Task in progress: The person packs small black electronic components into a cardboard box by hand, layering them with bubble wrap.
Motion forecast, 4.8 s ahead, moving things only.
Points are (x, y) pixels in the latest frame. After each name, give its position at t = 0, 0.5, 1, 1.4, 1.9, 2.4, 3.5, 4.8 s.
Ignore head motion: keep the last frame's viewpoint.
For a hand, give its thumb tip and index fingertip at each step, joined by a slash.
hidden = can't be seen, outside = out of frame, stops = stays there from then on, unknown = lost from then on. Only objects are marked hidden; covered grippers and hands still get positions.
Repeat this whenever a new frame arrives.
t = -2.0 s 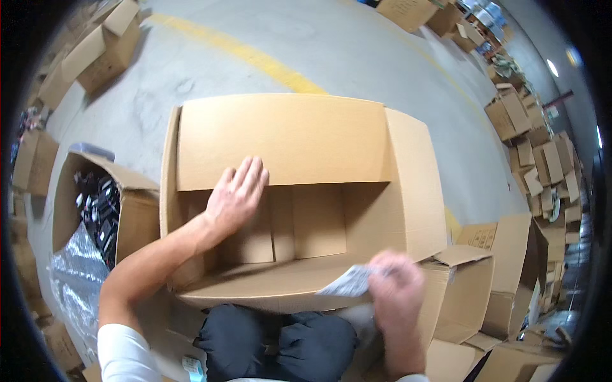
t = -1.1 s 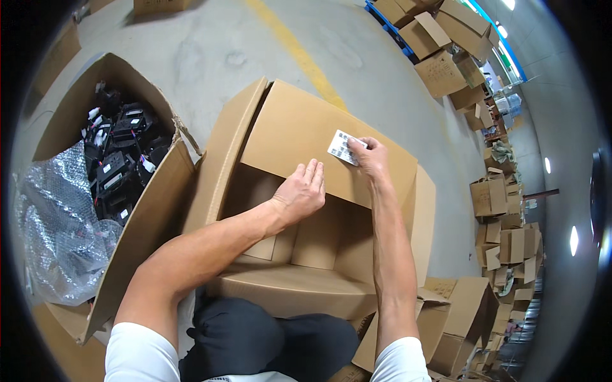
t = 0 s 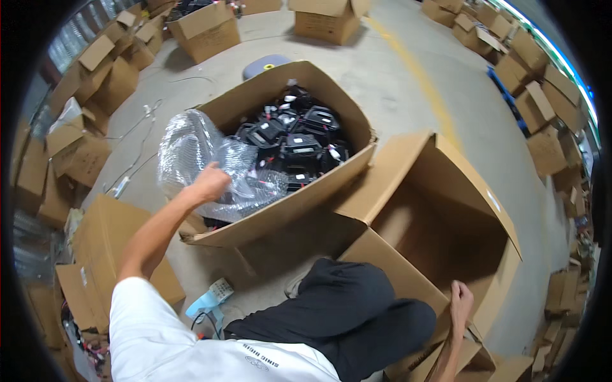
large open cardboard box: (435, 234) (426, 280) stops
bubble wrap sheet: (215, 167) (202, 178) (221, 166) (199, 271) (371, 316) (414, 356) (408, 244) (406, 232)
left hand: (219, 191)/(223, 185) (335, 225)/(342, 173) (201, 173)/(197, 180) (281, 264)/(287, 257) (296, 333)/(294, 327) (369, 273)/(363, 255) (359, 249)/(365, 243) outside/(589, 261)
right hand: (456, 283)/(455, 283) (380, 284)/(409, 234) (397, 294)/(402, 278) (380, 308)/(401, 244) (383, 325)/(382, 311) (445, 349)/(457, 331) (412, 295)/(413, 293) (412, 324)/(407, 317)

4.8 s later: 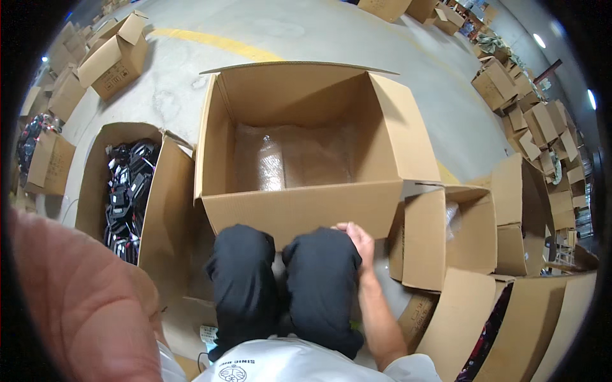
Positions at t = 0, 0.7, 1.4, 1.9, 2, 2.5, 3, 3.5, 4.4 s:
large open cardboard box: (301, 153) (301, 153) (305, 136) (289, 139) (289, 141) (296, 131) stops
black wired electronic component: hidden hidden (119, 188) (119, 188) (119, 188) (133, 187) (178, 162) (206, 210) (197, 214)
right hand: (344, 231)/(336, 228) (239, 262)/(242, 257) (303, 267)/(302, 262) (326, 112)/(336, 87) (299, 83)/(307, 58) (257, 143)/(255, 126) (211, 170)/(212, 157) (255, 217)/(262, 193) (252, 218)/(262, 193)

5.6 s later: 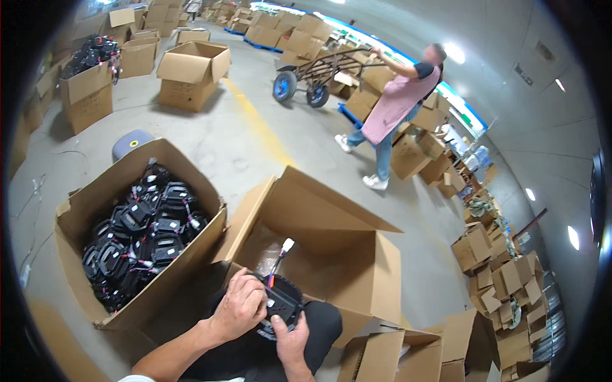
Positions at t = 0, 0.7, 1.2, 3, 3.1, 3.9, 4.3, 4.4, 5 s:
large open cardboard box: (311, 258) (311, 258) (311, 258) (305, 263) (304, 263) (305, 266) (304, 262) (307, 260) (322, 249)
tiny white sticker: hidden (271, 308) (264, 315) (318, 224) (318, 224) (319, 224) (319, 224) (319, 224) hidden
left hand: (263, 302)/(264, 298) (267, 308)/(264, 304) (259, 319)/(260, 317) (316, 223)/(313, 221) (316, 223)/(314, 221) (310, 246)/(316, 232) (316, 254)/(326, 244) (317, 250)/(326, 241) (371, 169)/(367, 159)
right hand: (274, 316)/(284, 307) (276, 320)/(285, 307) (271, 323)/(276, 312) (321, 262)/(324, 254) (321, 262)/(324, 254) (316, 268)/(320, 266) (317, 269)/(318, 266) (321, 264)/(321, 262) (307, 282)/(307, 278)

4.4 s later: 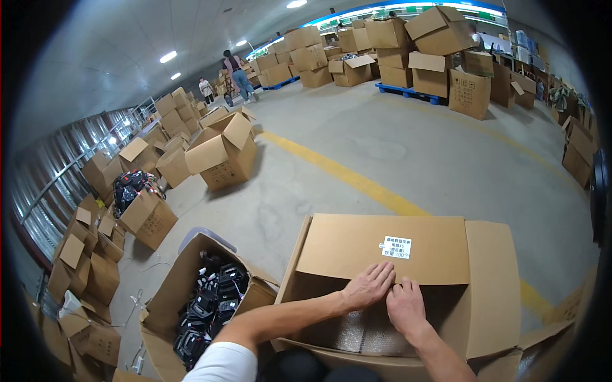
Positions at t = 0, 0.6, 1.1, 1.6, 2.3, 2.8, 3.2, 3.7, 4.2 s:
large open cardboard box: (382, 296) (390, 280) (386, 289) (374, 276) (378, 288) stops
black wired electronic component: hidden hidden hidden hidden hidden (135, 347) (205, 331) (223, 341) (219, 338)
left hand: (383, 285)/(392, 268) (403, 145)/(392, 136) (402, 206)/(389, 207) outside unknown
right hand: (393, 301)/(394, 297) (379, 328)/(378, 323) (378, 330)/(378, 327) (393, 319)/(396, 315) outside outside outside outside outside

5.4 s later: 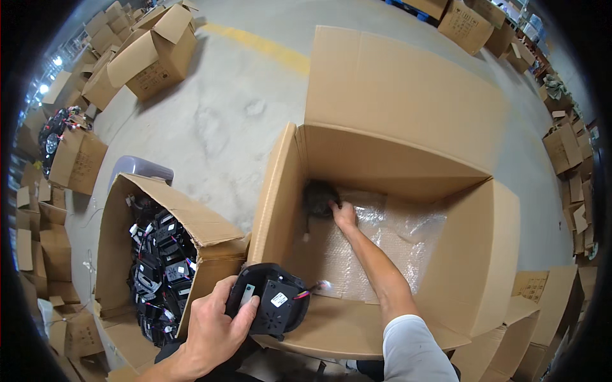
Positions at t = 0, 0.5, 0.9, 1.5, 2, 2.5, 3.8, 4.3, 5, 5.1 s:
black wired electronic component: (320, 199) (310, 209) stops
black wired electronic component: (270, 299) (265, 279) (365, 213) (348, 217) (342, 215) stops
black wired electronic component: hidden hidden hidden (149, 243) (184, 220) (132, 257) (376, 212) (375, 218) stops
black wired electronic component: hidden hidden hidden hidden hidden hidden (131, 322) (193, 302) (418, 220) (423, 215)
black wired electronic component: hidden hidden hidden hidden hidden hidden (116, 297) (156, 242) (233, 281) (241, 289)
left hand: (254, 299)/(241, 279) (255, 272)/(250, 260) (287, 347)/(294, 339) (280, 342)/(275, 331) (196, 230)/(168, 219) (135, 280)/(107, 266) (119, 305)/(117, 290) (152, 276)/(149, 248) (205, 287)/(214, 265) (213, 289)/(218, 265)
right hand: (325, 202)/(332, 203) (286, 298)/(275, 271) (369, 208)/(364, 207) (357, 239)/(364, 229) (367, 315)/(372, 296) (130, 265)/(150, 242) (377, 219)/(377, 216) (332, 276)/(351, 232) (415, 212)/(415, 210) (419, 211)/(416, 212)

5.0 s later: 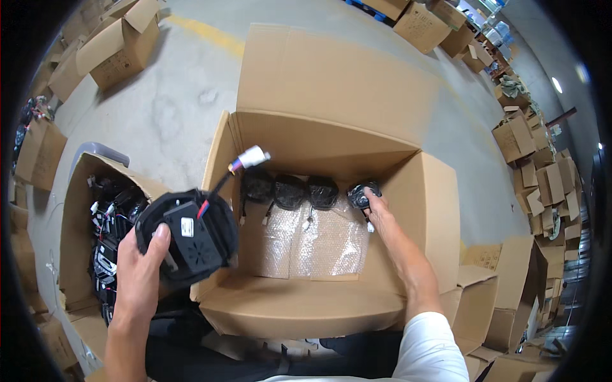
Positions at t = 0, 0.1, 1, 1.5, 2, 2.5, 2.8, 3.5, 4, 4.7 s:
black wired electronic component: (363, 195) (369, 191) (351, 196) stops
black wired electronic component: (188, 237) (196, 243) (281, 223) (261, 218) (254, 220) (254, 220) (254, 220) (254, 220) (254, 220) hidden
black wired electronic component: hidden hidden hidden hidden hidden (102, 250) (119, 289) (313, 234) (296, 223) hidden
black wired electronic component: hidden hidden hidden hidden hidden hidden hidden (123, 303) (150, 294) (194, 265)
left hand: (163, 227)/(171, 213) (170, 227)/(175, 213) (184, 231)/(192, 221) (180, 259)/(166, 225) (116, 231)/(100, 215) (101, 258)/(104, 245) (108, 315)/(112, 271) (103, 274)/(106, 276) (101, 210)/(116, 228) (157, 192)/(178, 210)
right hand: (359, 186)/(359, 186) (364, 188)/(362, 189) (280, 219)/(283, 219) (251, 226)/(255, 228) (299, 236)/(308, 229) (311, 277)/(315, 259) (126, 326)/(88, 265) (310, 227)/(312, 224) (303, 222)/(304, 229) (224, 286)/(198, 271)

